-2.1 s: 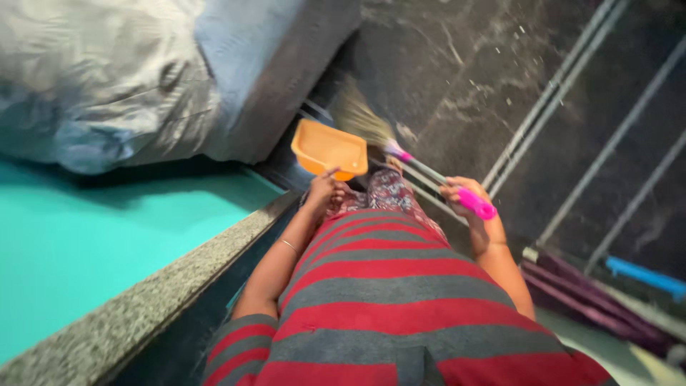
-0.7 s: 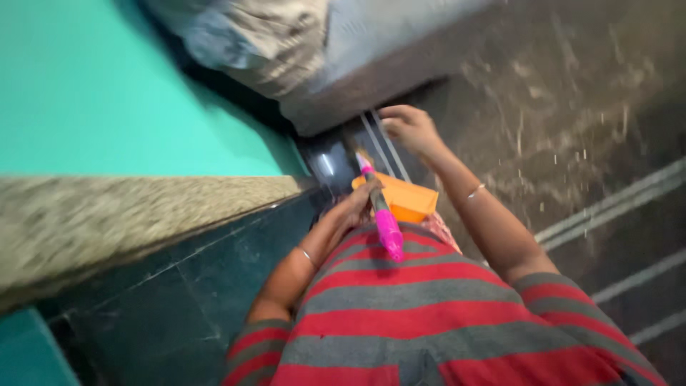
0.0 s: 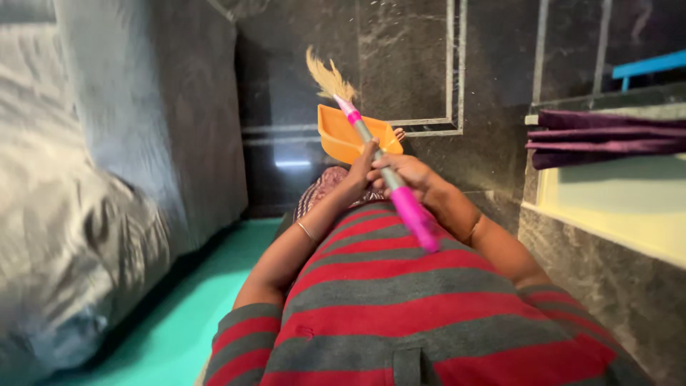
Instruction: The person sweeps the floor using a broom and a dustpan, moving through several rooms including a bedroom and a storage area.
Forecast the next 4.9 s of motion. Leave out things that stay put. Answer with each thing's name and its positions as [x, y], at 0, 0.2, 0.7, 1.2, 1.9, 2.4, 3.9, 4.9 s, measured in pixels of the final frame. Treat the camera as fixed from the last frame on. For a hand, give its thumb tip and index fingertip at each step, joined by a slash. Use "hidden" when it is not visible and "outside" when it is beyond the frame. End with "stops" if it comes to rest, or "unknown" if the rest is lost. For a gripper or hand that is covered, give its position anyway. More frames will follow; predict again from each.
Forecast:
orange plastic dustpan: [348, 136] [377, 123] [389, 131] [426, 101] [368, 138] [340, 117] [346, 99] [348, 97]
grass broom with pink and silver handle: [355, 118] [402, 100] [473, 50] [525, 120] [477, 227] [397, 99] [409, 59] [421, 96]
left hand: [375, 141]/[380, 166] [382, 135]/[384, 156] [403, 127]/[400, 122] [421, 121]/[416, 133] [364, 145]/[357, 160] [336, 134]/[332, 149] [356, 112]/[354, 129] [361, 106]/[361, 116]
right hand: [381, 160]/[376, 166] [452, 148]/[432, 151] [502, 144]/[478, 129] [489, 201]/[482, 182] [444, 252]/[434, 249] [398, 150]/[388, 141] [396, 142]/[405, 139] [412, 138]/[422, 141]

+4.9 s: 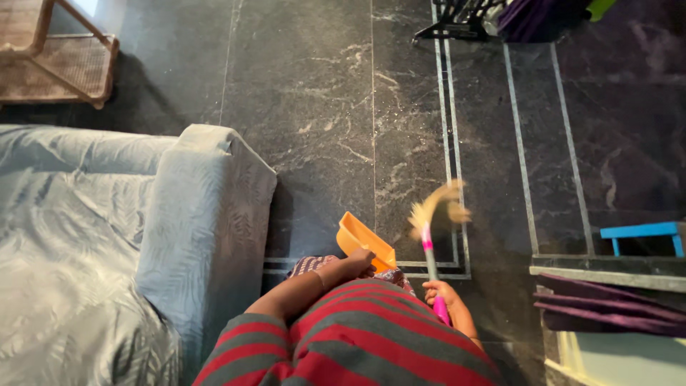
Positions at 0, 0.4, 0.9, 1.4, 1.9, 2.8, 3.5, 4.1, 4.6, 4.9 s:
orange plastic dustpan: [364, 242] [399, 245] [420, 271] [418, 302] [394, 259] [364, 246] [365, 242] [418, 224] [483, 207] [489, 189]
grass broom with pink and silver handle: [428, 246] [462, 211] [485, 276] outside [502, 296] [457, 306] [449, 221] [506, 254] [582, 202] [627, 234]
left hand: [376, 251]/[375, 259] [409, 256]/[408, 272] [411, 284]/[405, 293] [405, 304]/[397, 310] [377, 269]/[371, 276] [363, 256]/[362, 264] [362, 248]/[358, 264] [417, 231]/[407, 247] [470, 216]/[468, 227] [488, 190]/[484, 201]
right hand: [422, 282]/[431, 285] [461, 276]/[469, 272] [467, 360]/[465, 362] outside [456, 311]/[461, 318] [435, 333]/[431, 336] [440, 289]/[433, 280] [482, 280]/[486, 288] [559, 264]/[560, 268] [582, 251]/[582, 257]

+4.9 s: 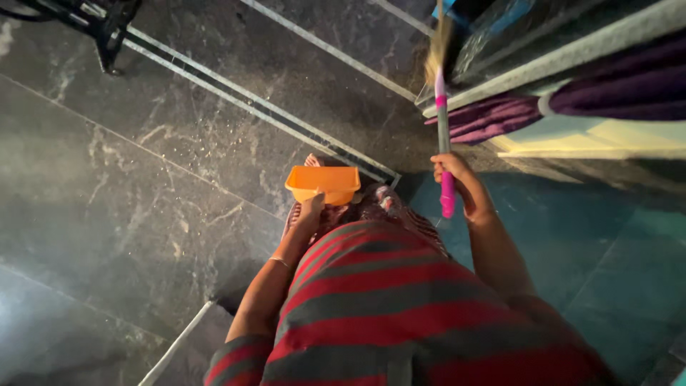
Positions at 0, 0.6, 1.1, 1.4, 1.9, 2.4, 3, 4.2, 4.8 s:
orange plastic dustpan: [323, 183] [278, 72] outside outside outside outside outside outside outside
grass broom with pink and silver handle: [441, 102] [295, 102] outside outside outside outside outside outside outside
left hand: [322, 186]/[331, 198] [280, 100]/[287, 103] [321, 11]/[326, 16] outside outside outside outside outside outside
right hand: [427, 157]/[433, 159] [358, 151]/[353, 144] [445, 5]/[451, 9] [429, 9]/[430, 11] outside outside outside outside outside

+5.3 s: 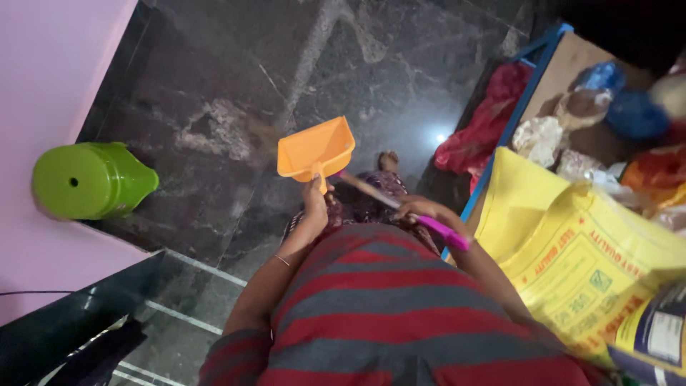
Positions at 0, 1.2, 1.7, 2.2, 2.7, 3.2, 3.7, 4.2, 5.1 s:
orange plastic dustpan: [315, 150] [333, 85] [355, 67] [347, 52] [296, 25] outside outside outside [324, 29]
grass broom with pink and silver handle: [343, 175] [368, 101] [447, 8] outside [338, 28] outside outside outside outside
left hand: [316, 175]/[323, 177] [345, 119]/[351, 122] [360, 101]/[368, 107] [349, 74]/[361, 85] [313, 55]/[320, 59] [310, 23]/[319, 27] outside [324, 2]/[335, 2] [342, 37]/[350, 34]
right hand: [396, 214]/[394, 213] [424, 131]/[416, 129] [476, 93]/[473, 80] [457, 43]/[461, 42] [409, 67]/[404, 53] [451, 21]/[448, 1] outside outside outside

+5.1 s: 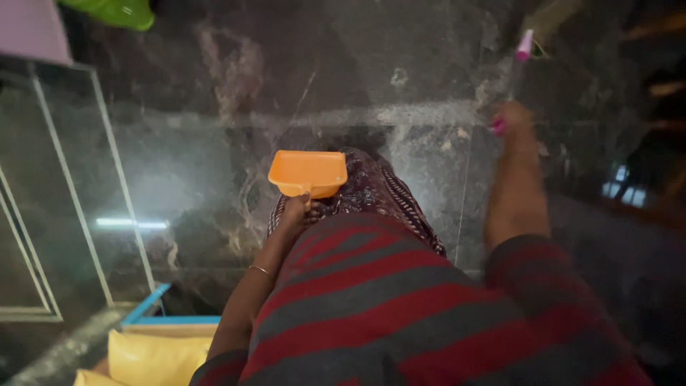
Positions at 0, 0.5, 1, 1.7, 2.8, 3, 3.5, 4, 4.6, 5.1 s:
orange plastic dustpan: [308, 173] [299, 187] [241, 235] [227, 257] [146, 224] [132, 225] [78, 202] [86, 194] [126, 145] [148, 136]
grass broom with pink and silver handle: [522, 56] [291, 98] [280, 128] [121, 219] [43, 168] [45, 135] outside outside outside [136, 196]
left hand: [307, 193]/[313, 198] [299, 208]/[307, 218] [254, 247]/[259, 256] [236, 264]/[245, 267] [167, 235]/[175, 237] [145, 231]/[154, 226] [94, 206]/[103, 208] [97, 190]/[94, 186] [133, 142]/[136, 133] [151, 135]/[152, 125]
right hand: [498, 98]/[505, 102] [337, 161]/[340, 154] [344, 202]/[347, 200] [217, 231]/[216, 227] [131, 157]/[131, 153] [129, 152]/[130, 145] [42, 146]/[52, 146] [8, 107]/[8, 102] outside [88, 129]/[106, 137]

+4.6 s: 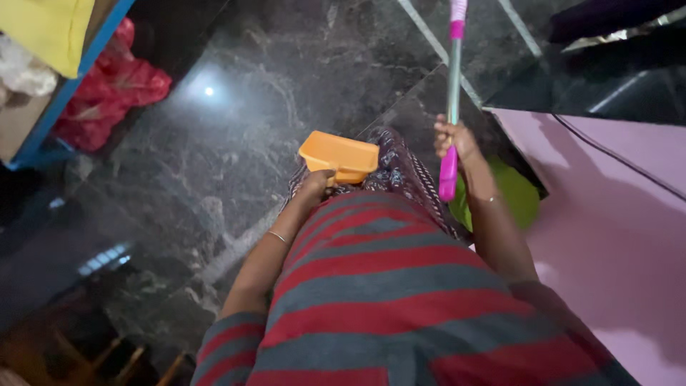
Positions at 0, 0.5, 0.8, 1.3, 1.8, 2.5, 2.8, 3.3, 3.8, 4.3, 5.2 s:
orange plastic dustpan: [339, 157] [325, 181] [334, 168] [343, 107] [323, 36] outside outside outside outside outside outside
grass broom with pink and silver handle: [457, 30] [282, 145] [344, 121] [493, 3] outside outside outside outside outside outside outside
left hand: [332, 168]/[335, 177] [321, 187]/[325, 195] [323, 178]/[329, 190] [331, 120]/[340, 127] [326, 40]/[330, 56] outside outside outside outside outside outside
right hand: [440, 124]/[441, 118] [348, 181]/[343, 170] [401, 157]/[394, 153] [468, 98]/[486, 73] [382, 71]/[385, 55] outside outside outside outside outside outside

